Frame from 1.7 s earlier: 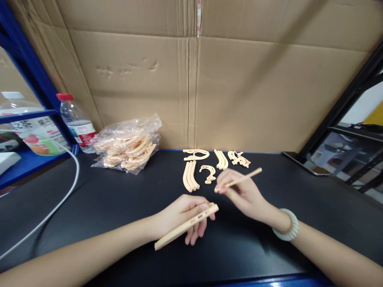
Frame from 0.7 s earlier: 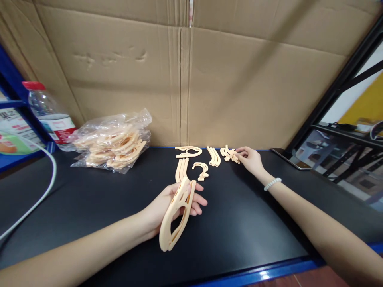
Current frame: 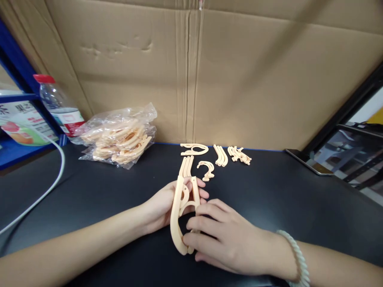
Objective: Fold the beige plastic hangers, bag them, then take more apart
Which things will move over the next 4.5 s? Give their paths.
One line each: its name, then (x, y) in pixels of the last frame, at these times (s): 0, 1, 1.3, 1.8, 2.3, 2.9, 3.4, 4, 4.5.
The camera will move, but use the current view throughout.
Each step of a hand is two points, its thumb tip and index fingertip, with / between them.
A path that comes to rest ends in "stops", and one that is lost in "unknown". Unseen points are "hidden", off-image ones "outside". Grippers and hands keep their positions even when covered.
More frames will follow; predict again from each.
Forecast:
beige folding hanger body: (182, 214) (184, 203) (187, 203) (187, 192) (186, 191) (186, 190) (186, 192) (183, 189) (182, 189)
curved beige hanger arm: (196, 201) (208, 192) (208, 192) (207, 185) (210, 184) (229, 184) (228, 183) (237, 156) (233, 157)
beige hanger hook: (190, 206) (199, 194) (198, 193) (198, 186) (200, 187) (204, 185) (203, 185) (197, 181) (196, 182)
left hand: (196, 184)/(204, 186) (173, 164)/(208, 180) (192, 176)/(206, 187) (198, 184)/(200, 188) (196, 183)/(199, 184) (195, 182)/(200, 194) (193, 180)/(192, 195) (188, 177)/(186, 190) (188, 178)/(186, 191)
right hand: (195, 251)/(191, 243) (200, 225)/(202, 222) (200, 220)/(201, 219) (207, 206)/(202, 207) (206, 206)/(204, 207) (215, 198)/(208, 200) (220, 199)/(215, 212) (234, 166)/(228, 166) (234, 162)/(227, 163)

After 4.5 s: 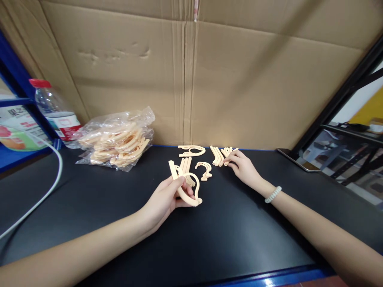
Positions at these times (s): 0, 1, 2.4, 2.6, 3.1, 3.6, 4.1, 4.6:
beige folding hanger body: (183, 188) (183, 188) (191, 186) (192, 185) (195, 186) (192, 190) (193, 202) (189, 211)
small beige hanger end piece: hidden hidden (196, 172) (198, 172) (216, 181) (228, 201) (221, 205) (226, 216)
beige hanger hook: (196, 181) (197, 181) hidden (210, 200) (214, 205) (193, 218) hidden hidden
left hand: (188, 178)/(186, 189) (190, 176)/(189, 189) (201, 191)/(202, 187) (202, 193)/(203, 191) (200, 195)/(202, 195) (190, 190)/(199, 185) (198, 203)/(205, 196) (191, 204)/(196, 207)
right hand: (230, 162)/(224, 163) (232, 164)/(223, 164) (207, 204)/(205, 201) (215, 189)/(207, 185) (219, 179)/(214, 173) (210, 184)/(209, 188) (208, 204)/(210, 216) (205, 206)/(211, 218)

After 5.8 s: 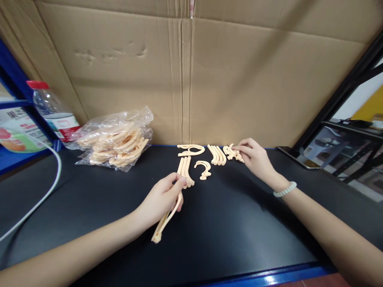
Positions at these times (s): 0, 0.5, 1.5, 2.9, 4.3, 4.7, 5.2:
beige folding hanger body: (168, 214) (188, 206) (192, 201) (184, 197) (179, 191) (174, 172) (180, 166)
beige hanger hook: (172, 212) (202, 199) (199, 193) (214, 191) (210, 196) (210, 190) (209, 179)
left hand: (188, 178)/(187, 189) (185, 175)/(185, 184) (192, 176)/(185, 184) (203, 210)/(200, 212) (198, 206)/(198, 213) (180, 187)/(188, 190) (189, 193)/(193, 184)
right hand: (240, 150)/(231, 150) (243, 157)/(232, 156) (207, 229)/(208, 218) (204, 220)/(213, 208) (204, 215)/(207, 212) (206, 209)/(204, 205) (208, 191)/(204, 187)

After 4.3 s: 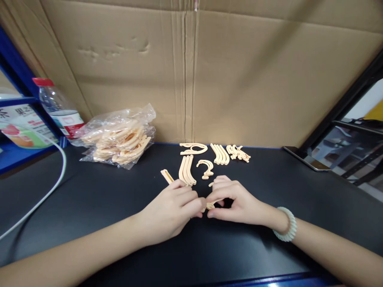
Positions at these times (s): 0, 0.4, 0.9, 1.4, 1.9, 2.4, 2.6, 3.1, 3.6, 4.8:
beige folding hanger body: (180, 191) (176, 171) (181, 166) stops
beige hanger hook: (212, 196) (212, 190) (212, 179) (206, 170) stops
beige folding hanger: (194, 148) (194, 148) (194, 148) (194, 148) (194, 148) (194, 148) (194, 148) (194, 148) (197, 148) (205, 132)
left hand: (200, 207)/(199, 214) (182, 186)/(190, 189) (190, 193)/(195, 183) (200, 205)/(203, 182) (198, 202)/(201, 177) (195, 197)/(202, 177) (191, 185)/(198, 177) (183, 151)/(186, 147) (186, 150)/(187, 145) (190, 141)/(185, 139)
right hand: (206, 216)/(208, 213) (207, 210)/(206, 205) (210, 191)/(206, 187) (209, 176)/(206, 173) (212, 177)/(206, 169) (215, 175)/(209, 172) (215, 174)/(210, 175) (218, 171)/(213, 173) (217, 173)/(213, 176) (228, 159)/(226, 150)

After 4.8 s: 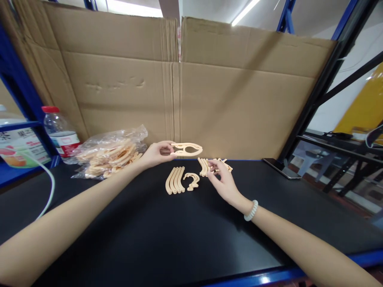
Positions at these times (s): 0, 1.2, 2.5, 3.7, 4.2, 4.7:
beige folding hanger body: (168, 181) (169, 170) (165, 168) stops
beige hanger hook: (193, 182) (193, 182) (194, 170) (188, 166) stops
beige folding hanger: (187, 149) (212, 168) (222, 160) (188, 189) (185, 193) (180, 192)
bunch of beige hanger arms: (175, 180) (174, 169) (171, 167) stops
bunch of beige hanger hooks: (192, 181) (192, 181) (193, 169) (187, 165) stops
left hand: (177, 157)/(173, 155) (177, 181)/(181, 180) (193, 180)/(197, 182) (187, 192)/(182, 183) (187, 196)/(186, 195) (177, 189)/(175, 193)
right hand: (208, 171)/(207, 164) (220, 162)/(218, 161) (228, 156)/(229, 156) (197, 185)/(193, 187) (194, 197)/(193, 204) (198, 186)/(202, 189)

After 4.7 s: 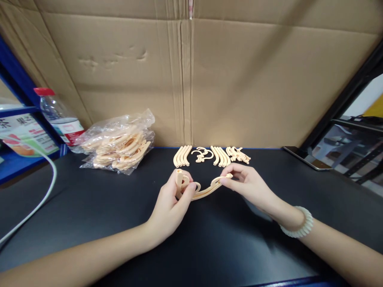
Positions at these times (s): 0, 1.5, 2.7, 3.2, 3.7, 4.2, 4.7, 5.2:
beige folding hanger: (200, 188) (201, 203) (197, 222) (195, 229) (190, 207) (189, 203) (190, 202) (190, 199)
small beige hanger end piece: hidden hidden (235, 185) (241, 204) (252, 141) (248, 143) (247, 155) (244, 155)
left hand: (194, 183)/(192, 187) (215, 198)/(218, 201) (207, 192)/(207, 204) (210, 198)/(203, 213) (212, 192)/(214, 196) (203, 187)/(208, 185) (202, 181)/(207, 181) (199, 180)/(206, 177)
right hand: (218, 179)/(222, 182) (215, 188)/(213, 183) (217, 188)/(213, 193) (222, 195)/(215, 207) (238, 151)/(235, 150) (247, 148)/(247, 146) (250, 152)/(246, 154) (250, 149)/(246, 149)

